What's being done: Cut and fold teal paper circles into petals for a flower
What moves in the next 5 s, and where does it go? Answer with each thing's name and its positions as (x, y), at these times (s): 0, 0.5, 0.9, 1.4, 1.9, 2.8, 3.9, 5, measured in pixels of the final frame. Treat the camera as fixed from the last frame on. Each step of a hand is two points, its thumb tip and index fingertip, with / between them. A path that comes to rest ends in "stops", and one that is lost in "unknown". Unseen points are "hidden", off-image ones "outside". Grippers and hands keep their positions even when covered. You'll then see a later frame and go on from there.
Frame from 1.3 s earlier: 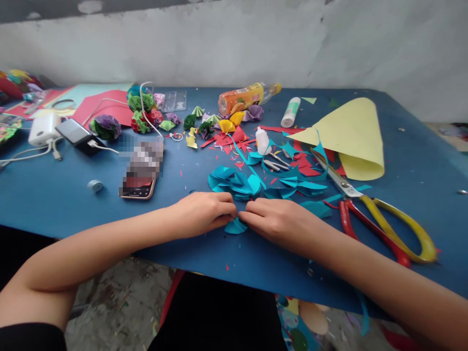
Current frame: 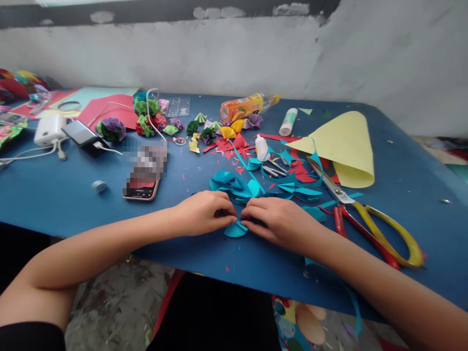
small teal paper circle: (235, 229) (236, 227) (241, 216) (241, 214) (246, 204) (247, 212) (245, 213) (240, 213)
left hand: (235, 218)/(235, 219) (238, 217)/(234, 220) (240, 214)/(239, 217) (240, 213)/(239, 218) (238, 205)/(238, 206) (239, 213)/(246, 209) (239, 215)/(248, 215) (238, 215)/(236, 218)
right hand: (244, 219)/(243, 219) (244, 217)/(245, 216) (246, 212)/(244, 216) (246, 213)/(241, 218) (246, 204)/(242, 201) (251, 208)/(248, 209) (249, 211)/(247, 212) (245, 213)/(242, 218)

